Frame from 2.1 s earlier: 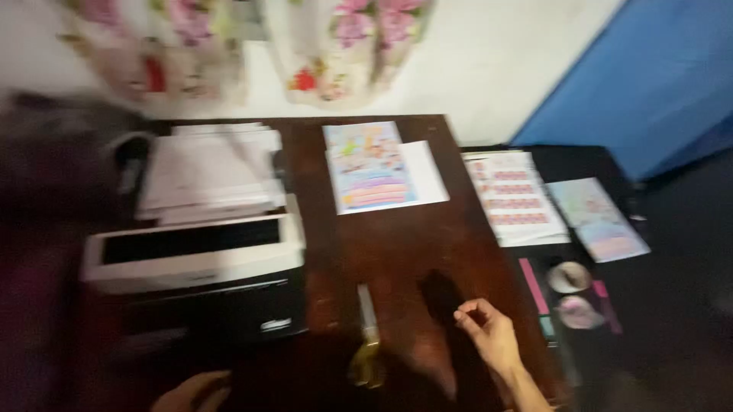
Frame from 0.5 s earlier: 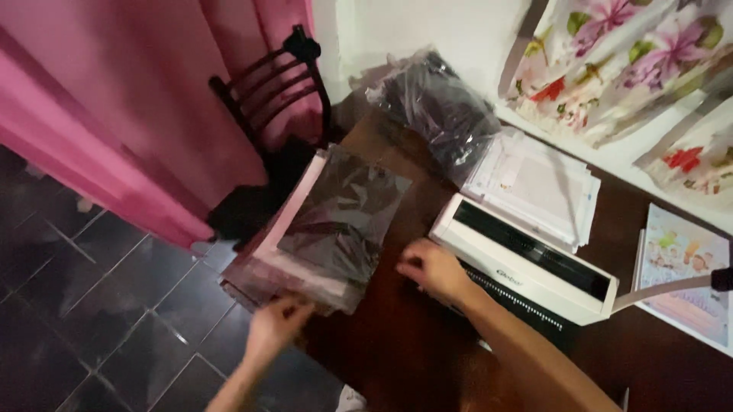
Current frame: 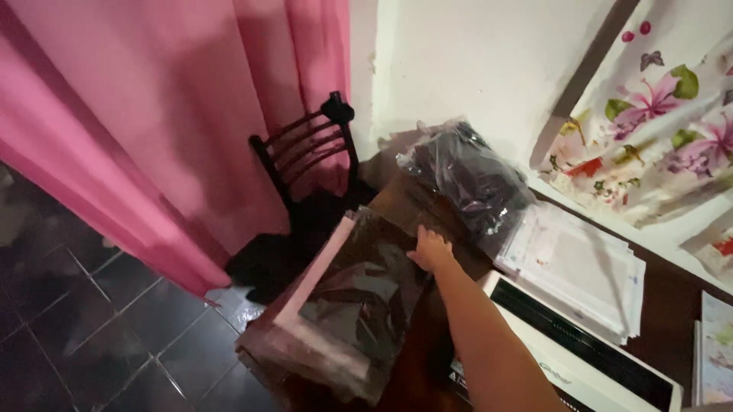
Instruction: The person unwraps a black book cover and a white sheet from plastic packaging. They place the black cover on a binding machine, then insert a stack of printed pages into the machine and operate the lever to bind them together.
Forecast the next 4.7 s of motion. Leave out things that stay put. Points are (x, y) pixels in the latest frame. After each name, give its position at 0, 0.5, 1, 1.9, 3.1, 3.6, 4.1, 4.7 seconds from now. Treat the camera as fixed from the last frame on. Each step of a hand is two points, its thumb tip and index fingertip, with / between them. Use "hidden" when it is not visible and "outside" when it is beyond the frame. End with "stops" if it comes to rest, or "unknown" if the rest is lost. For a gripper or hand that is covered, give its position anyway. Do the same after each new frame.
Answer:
pack of black covers in clear plastic: (361, 280) (435, 256) outside outside outside outside outside outside
right hand: (408, 251)/(421, 225) (514, 232)/(522, 223) outside outside outside outside outside outside

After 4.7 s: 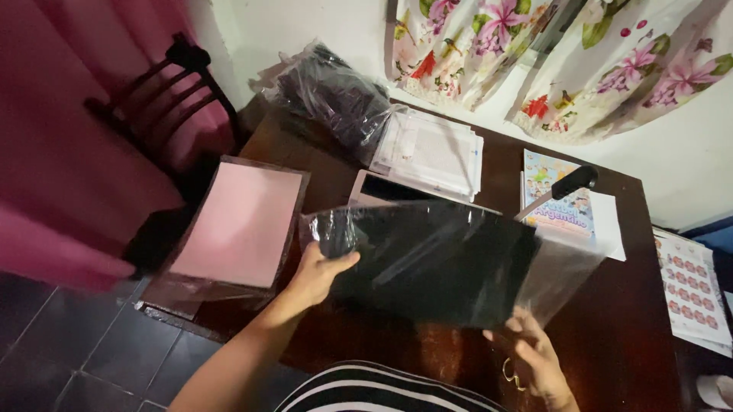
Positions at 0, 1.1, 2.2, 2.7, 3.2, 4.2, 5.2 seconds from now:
pack of black covers in clear plastic: (424, 263) (447, 238) (392, 303) (394, 296) (411, 276) (439, 302) (432, 311)
left hand: (359, 258)/(359, 248) (360, 237)/(357, 214) (336, 285)/(339, 271) (342, 284)/(342, 274) (356, 255)/(352, 238) (365, 240)/(372, 219) (372, 228)/(393, 212)
right hand: (515, 336)/(512, 310) (630, 279)/(622, 261) (456, 328)/(452, 311) (463, 324)/(454, 316) (520, 348)/(523, 288) (486, 291)/(488, 274) (474, 301)/(474, 281)

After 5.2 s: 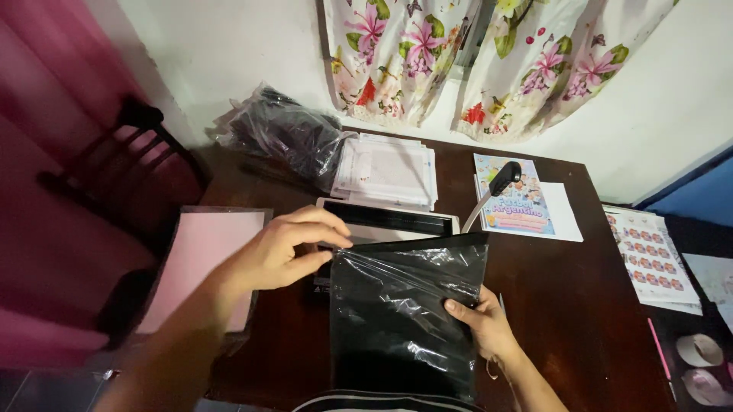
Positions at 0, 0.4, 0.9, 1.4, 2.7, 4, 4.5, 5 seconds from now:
pack of black covers in clear plastic: (404, 320) (408, 322) (400, 320) (392, 325) (337, 242) (331, 190) (255, 239) (240, 234)
pack of white sheets in clear plastic: (204, 265) (204, 265) (204, 265) (204, 265) (204, 265) (207, 301) (168, 308) (102, 319)
left hand: (329, 252)/(346, 234) (337, 271)/(332, 262) (359, 300)/(351, 264) (354, 314)/(355, 301) (326, 284)/(324, 269) (182, 341)/(179, 322) unknown
right hand: (446, 303)/(444, 284) (444, 305)/(442, 286) (441, 305)/(443, 290) (423, 323)/(425, 313) (430, 326)/(411, 300) (389, 188)/(390, 167) (263, 200)/(253, 195) (257, 191)/(257, 160)

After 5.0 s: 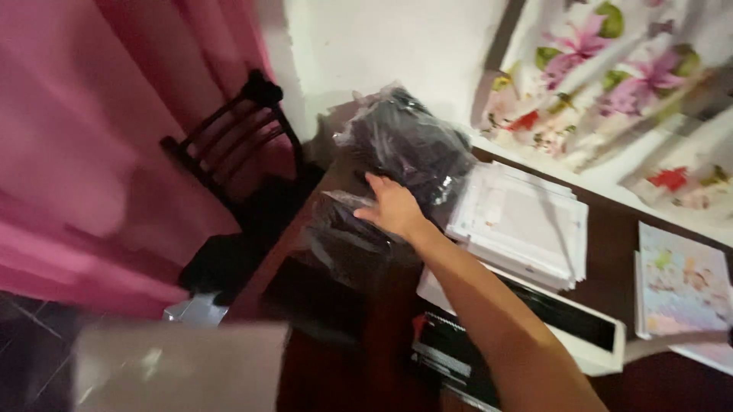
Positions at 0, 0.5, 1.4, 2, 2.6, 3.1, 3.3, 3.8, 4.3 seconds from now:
pack of white sheets in clear plastic: (181, 372) (503, 299) outside (595, 409) outside outside outside outside outside
left hand: (222, 391)/(225, 344) (422, 318)/(423, 268) (482, 381)/(481, 367) (478, 350)/(471, 308) (449, 348)/(444, 337) (431, 373)/(431, 364) (437, 394)/(438, 370) (383, 361)/(374, 331) outside
right hand: (361, 220)/(370, 183) (547, 340)/(549, 313) outside outside outside outside outside outside outside

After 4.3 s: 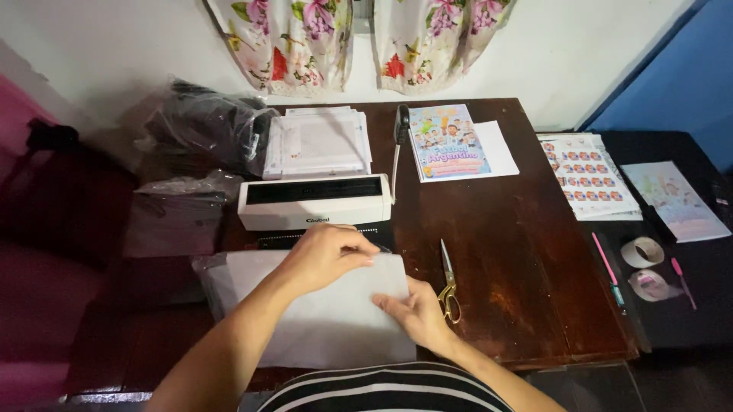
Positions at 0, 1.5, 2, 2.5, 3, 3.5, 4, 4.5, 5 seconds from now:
pack of white sheets in clear plastic: (321, 311) (353, 233) (336, 221) (336, 221) (333, 209) (337, 206) (352, 217) (337, 219) (341, 220)
left hand: (369, 261)/(372, 251) (210, 276)/(235, 245) (244, 228)/(239, 215) (189, 212)/(228, 200) (119, 200)/(178, 177) (91, 201)/(167, 165) (192, 180)/(210, 142) (219, 206)/(232, 192) (257, 244)/(299, 219)
right hand: (376, 297)/(371, 287) (429, 238)/(426, 230) (402, 262)/(404, 240) (394, 254)/(390, 238) (405, 240)/(403, 216) (408, 241)/(408, 218) (416, 247)/(410, 228) (408, 244)/(404, 226) (389, 247)/(388, 227)

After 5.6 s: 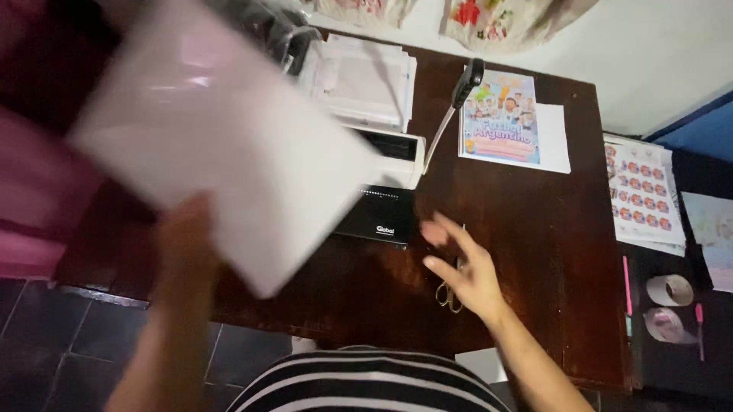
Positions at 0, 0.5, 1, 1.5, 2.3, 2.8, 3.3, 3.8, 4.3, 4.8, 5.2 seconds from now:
pack of black covers in clear plastic: (192, 158) (192, 158) (192, 158) (192, 158) (192, 158) (197, 105) (178, 115) (145, 131) (150, 143) (211, 183) (217, 156)
pack of white sheets in clear plastic: (223, 143) (21, 231) (62, 206) (4, 218) (234, 191) (211, 185) (193, 179) (171, 195) (168, 211) (213, 184) (222, 157)
small white paper label: (482, 365) (396, 240) (331, 147) (281, 74) (263, 91) (250, 103) stops
left hand: (235, 217)/(242, 204) (137, 256)/(133, 246) (50, 268)/(46, 255) (108, 285)/(110, 278) (182, 125)/(176, 124) (169, 111)/(178, 110) (132, 124)/(139, 111) (40, 81)/outside outside (173, 163)/(190, 158) (180, 160)/(170, 150)
right hand: (427, 272)/(435, 230) (449, 323)/(450, 310) unknown

